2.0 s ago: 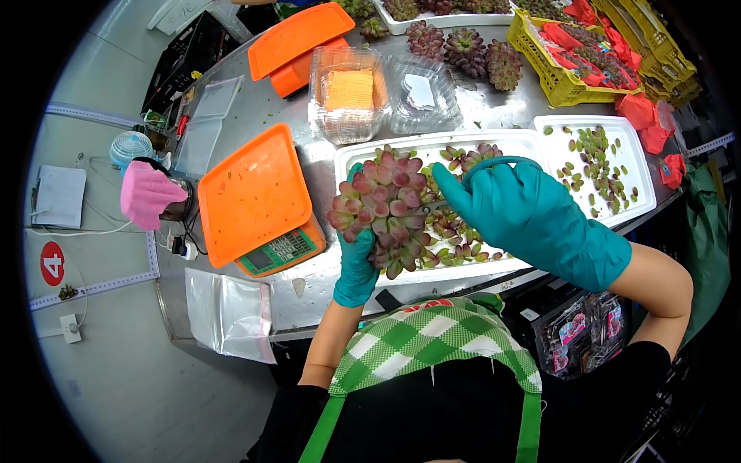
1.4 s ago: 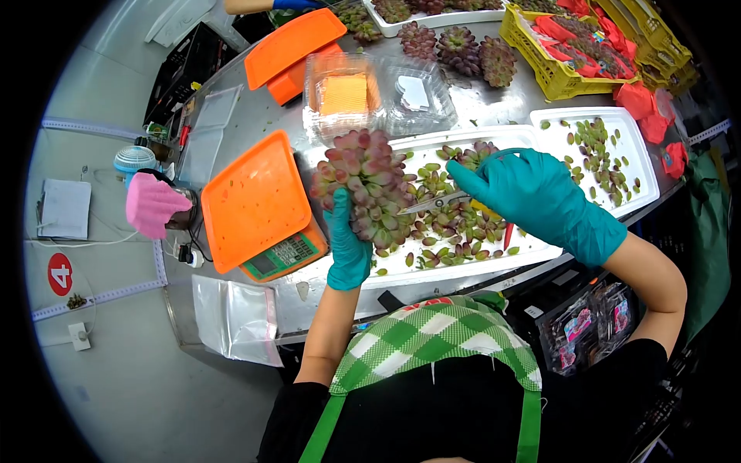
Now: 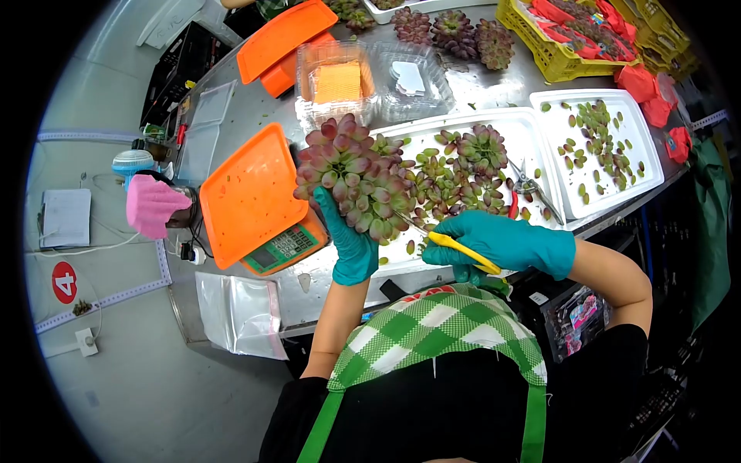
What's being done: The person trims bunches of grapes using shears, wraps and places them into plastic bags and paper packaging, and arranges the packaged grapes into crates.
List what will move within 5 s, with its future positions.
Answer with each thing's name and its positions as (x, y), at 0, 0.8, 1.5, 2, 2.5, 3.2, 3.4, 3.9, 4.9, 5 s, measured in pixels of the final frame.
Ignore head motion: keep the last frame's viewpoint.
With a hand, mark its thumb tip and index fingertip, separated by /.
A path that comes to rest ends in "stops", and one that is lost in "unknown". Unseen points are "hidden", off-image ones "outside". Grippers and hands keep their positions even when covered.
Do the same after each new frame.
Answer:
large red-green grape bunch: hidden (360, 177) (377, 185) (409, 184) (372, 210) (390, 211) (396, 214) (381, 214) stops
yellow and green scissors: (440, 241) (424, 198) (440, 174) (451, 159) (435, 160) (401, 200) (424, 176) (458, 204) (459, 212) (469, 208)
right hand: (428, 257)/(437, 262) (399, 228)/(415, 170) (417, 189)/(428, 138) (444, 160)/(431, 156) (413, 181)/(425, 142) (403, 211)/(401, 159) (413, 197)/(412, 160) (472, 210)/(445, 174) (470, 220)/(452, 193) (480, 216)/(461, 189)

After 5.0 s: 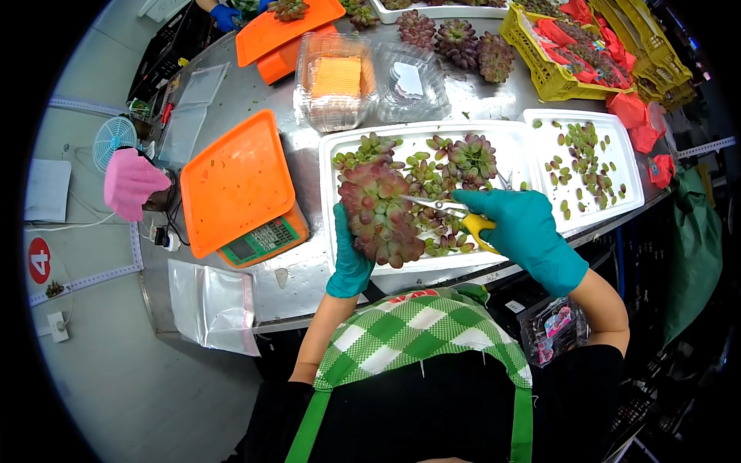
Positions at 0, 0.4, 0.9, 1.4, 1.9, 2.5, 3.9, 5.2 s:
large red-green grape bunch: (380, 214) (405, 198) (408, 194) (381, 223) (398, 233) (358, 211) (423, 207) (359, 199)
yellow and green scissors: (465, 214) (454, 195) (456, 185) (448, 211) (425, 193) (432, 229) hidden (433, 230)
left hand: (336, 208)/(370, 186) (362, 183)/(385, 168) (361, 189)/(397, 173) (338, 202)/(387, 179) (353, 221)/(394, 205) (319, 204)/(354, 179) (401, 202)/(383, 172) (319, 204)/(347, 176)
right hand: (475, 223)/(460, 195) (432, 204)/(441, 177) (450, 190)/(434, 174) (430, 232)/(426, 177) (406, 215)/(403, 164) (433, 238)/(445, 214) (459, 187)/(416, 175) (442, 238)/(442, 214)

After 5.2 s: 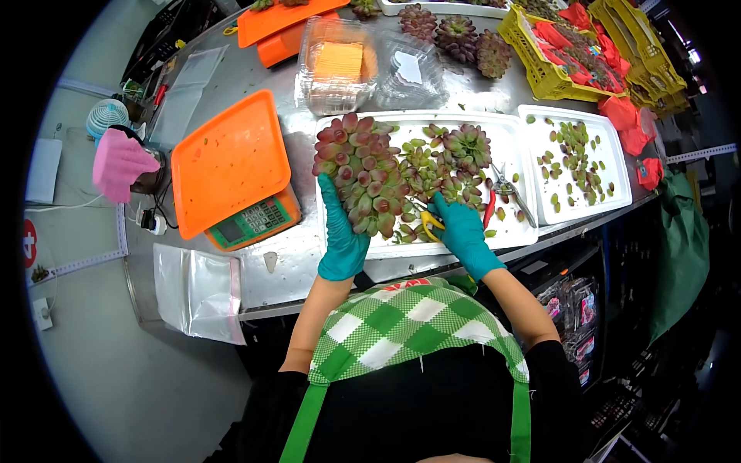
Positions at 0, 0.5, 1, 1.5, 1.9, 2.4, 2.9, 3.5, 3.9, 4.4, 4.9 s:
large red-green grape bunch: (361, 175) (358, 171) (359, 171) (363, 172) (357, 168) (333, 163) (318, 183) (207, 188) (212, 164) (206, 155) (206, 155)
yellow and green scissors: (427, 215) (460, 199) (416, 198) (415, 197) (414, 196) (438, 218) stops
left hand: (322, 176)/(349, 152) (355, 189)/(340, 161) (363, 187)/(331, 160) (363, 187)/(332, 161) (343, 182)/(335, 160) (314, 175)/(317, 154) (290, 197)/(307, 172) (193, 194)/(194, 172) (201, 175)/(196, 134) (161, 167)/(161, 147) (151, 239)/(152, 224)
right hand: (436, 223)/(437, 200) (477, 216)/(455, 171) (456, 197)/(433, 177) (447, 217)/(437, 201) (457, 208)/(436, 182) (443, 227)/(447, 210) (305, 79)/(317, 61) (224, 215)/(223, 154) (194, 205)/(224, 165) (272, 199)/(270, 166) (479, 213)/(501, 186)

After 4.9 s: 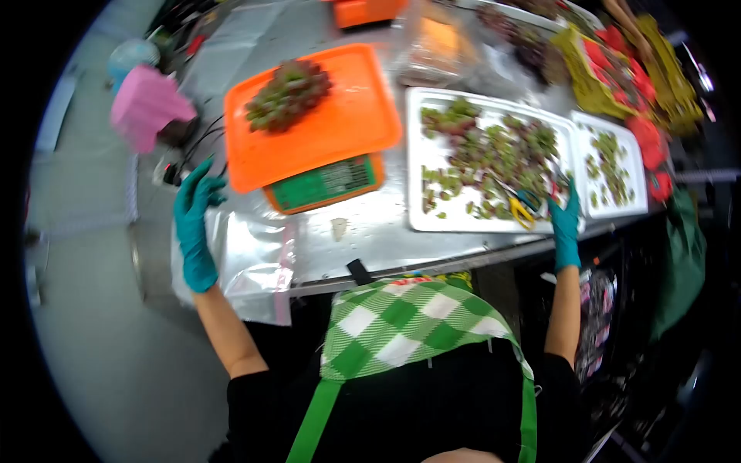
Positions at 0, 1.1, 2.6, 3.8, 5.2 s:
yellow and green scissors: (516, 201) (513, 200) (497, 200) (476, 155) (269, 80)
left hand: (206, 182)/(208, 163) (211, 201)/(213, 187) (293, 262)/(302, 265) (265, 172)/(267, 170) (270, 86)/(265, 67)
right hand: (549, 199)/(571, 178) (520, 193)/(524, 174) (399, 182)/(391, 165) (476, 168)/(478, 138) (280, 72)/(282, 117)

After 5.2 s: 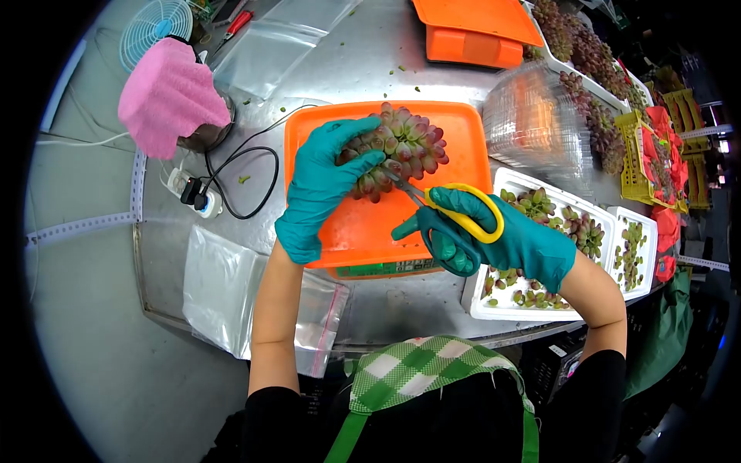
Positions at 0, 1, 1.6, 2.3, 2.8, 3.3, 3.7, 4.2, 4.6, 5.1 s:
yellow and green scissors: (431, 205) (427, 201) (427, 196) (430, 199) (507, 261) (547, 287) (530, 287) stops
clear plastic bag: (249, 299) (249, 299) (249, 299) (249, 299) (249, 299) (249, 299) (249, 299) (249, 299) (241, 345) (248, 363)
small grape sprig: hidden hidden hidden hidden (358, 248) (513, 302) hidden hidden hidden hidden
left hand: (379, 156)/(375, 122) (381, 162)/(375, 126) (381, 161)/(374, 126) (355, 178)/(369, 155) (356, 259)/(356, 231) (488, 339)/(496, 293) (388, 365)/(389, 347) (359, 386)/(356, 373) (311, 398)/(283, 380) (250, 421)/(240, 400)
right hand: (439, 186)/(413, 235) (434, 177)/(422, 233) (428, 176)/(407, 220) (437, 182)/(419, 225) (540, 277)/(481, 281) (539, 300)/(555, 286) (453, 315)/(453, 299) (291, 344)/(285, 336) (254, 370)/(244, 363) (285, 439)/(249, 426)

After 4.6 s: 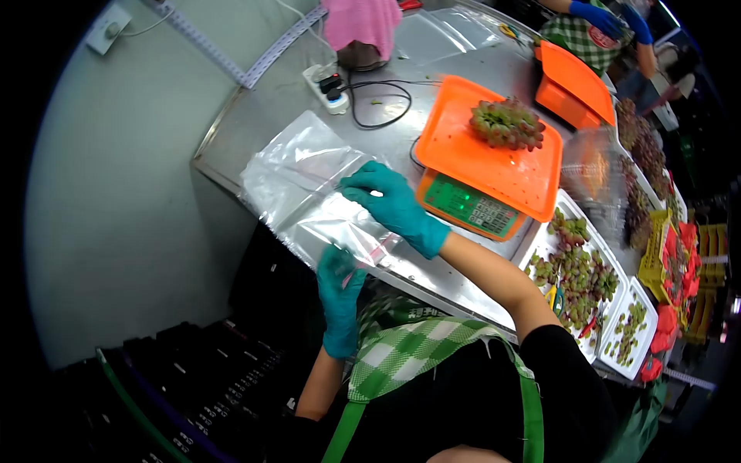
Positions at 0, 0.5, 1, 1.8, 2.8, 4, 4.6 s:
large red-green grape bunch: (507, 124) (507, 124) (507, 124) (507, 124) hidden (545, 154) (616, 253)
clear plastic bag: (318, 197) (337, 197) (384, 211) (471, 122) (551, 74) (496, 38) (588, 50)
left hand: (364, 271)/(340, 246) (319, 226)/(322, 204) (364, 224)/(336, 197) (493, 240)/(523, 218) (533, 97)/(521, 57) (555, 85)/(559, 92) (634, 171)/(620, 160)
right hand: (347, 196)/(343, 185) (362, 250)/(363, 189) (445, 184)/(442, 154) (529, 108)/(511, 72) (527, 121)/(565, 72) (574, 163)/(563, 146) (640, 266)/(635, 224)

